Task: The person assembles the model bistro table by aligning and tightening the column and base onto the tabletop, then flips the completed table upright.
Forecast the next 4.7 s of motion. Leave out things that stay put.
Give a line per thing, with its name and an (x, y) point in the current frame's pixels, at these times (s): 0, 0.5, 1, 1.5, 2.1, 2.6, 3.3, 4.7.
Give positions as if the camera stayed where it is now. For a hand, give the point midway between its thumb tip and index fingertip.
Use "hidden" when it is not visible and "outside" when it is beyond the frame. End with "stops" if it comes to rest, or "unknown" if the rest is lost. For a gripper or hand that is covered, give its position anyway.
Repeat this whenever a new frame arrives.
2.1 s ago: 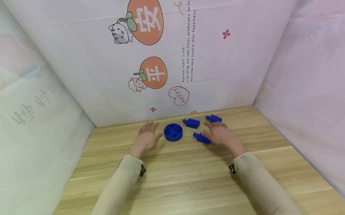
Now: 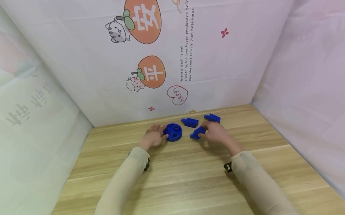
blue leg with threaded peg: (198, 133) (193, 129) (186, 128) (180, 125) (175, 126) (173, 126) (176, 127) (172, 129)
right hand: (203, 132) (197, 128) (189, 125) (182, 125) (177, 126) (174, 123) (178, 125) (176, 130)

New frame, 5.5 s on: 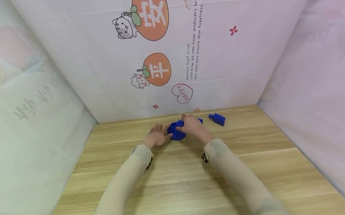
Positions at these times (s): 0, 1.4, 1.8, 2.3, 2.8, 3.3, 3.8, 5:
blue leg with threaded peg: (180, 126) (180, 129) (180, 130) (176, 131) (173, 131) (172, 130) (172, 130) (166, 129)
right hand: (182, 125) (181, 130) (185, 127) (192, 123) (193, 123) (193, 123) (192, 124) (201, 122)

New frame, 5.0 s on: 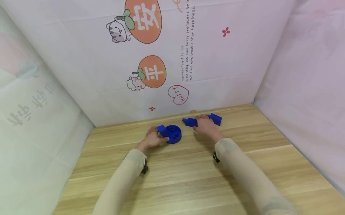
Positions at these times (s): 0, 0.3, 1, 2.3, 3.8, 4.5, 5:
blue leg with threaded peg: (191, 122) (192, 122) (189, 120) (177, 126) (174, 130) (173, 127) (176, 127)
right hand: (198, 123) (197, 124) (192, 118) (180, 125) (178, 130) (176, 127) (179, 127)

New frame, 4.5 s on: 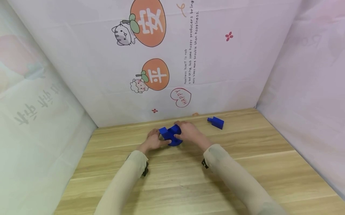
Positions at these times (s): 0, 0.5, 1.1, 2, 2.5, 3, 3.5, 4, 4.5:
blue leg with threaded peg: (165, 133) (165, 133) (165, 133) (165, 133) (165, 133) (164, 132) (164, 131) (164, 129) (166, 125)
blue leg with threaded peg: (176, 130) (178, 129) (179, 130) (181, 132) (181, 133) (178, 134) (176, 134) (174, 135) (171, 135)
right hand: (178, 129) (181, 129) (182, 130) (183, 134) (184, 133) (195, 130) (200, 128) (206, 127) (210, 126)

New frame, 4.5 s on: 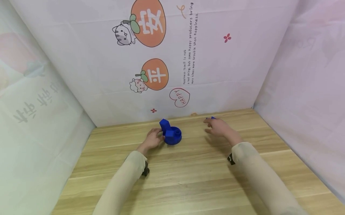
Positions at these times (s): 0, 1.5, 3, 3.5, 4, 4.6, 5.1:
blue leg with threaded peg: (213, 119) (213, 121) (214, 122) (213, 119) (209, 120) (203, 121) (195, 123)
right hand: (208, 126) (216, 123) (222, 124) (218, 117) (213, 118) (206, 119) (198, 122)

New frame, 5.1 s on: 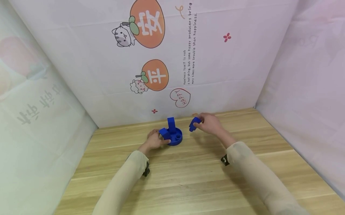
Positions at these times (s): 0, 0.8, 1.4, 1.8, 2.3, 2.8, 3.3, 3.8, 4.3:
blue leg with threaded peg: (195, 124) (183, 128) (178, 129) (176, 130) (177, 130) (178, 130) stops
right hand: (198, 122) (186, 127) (181, 128) (179, 129) (179, 130) (180, 130) (178, 126) (182, 128) (182, 129)

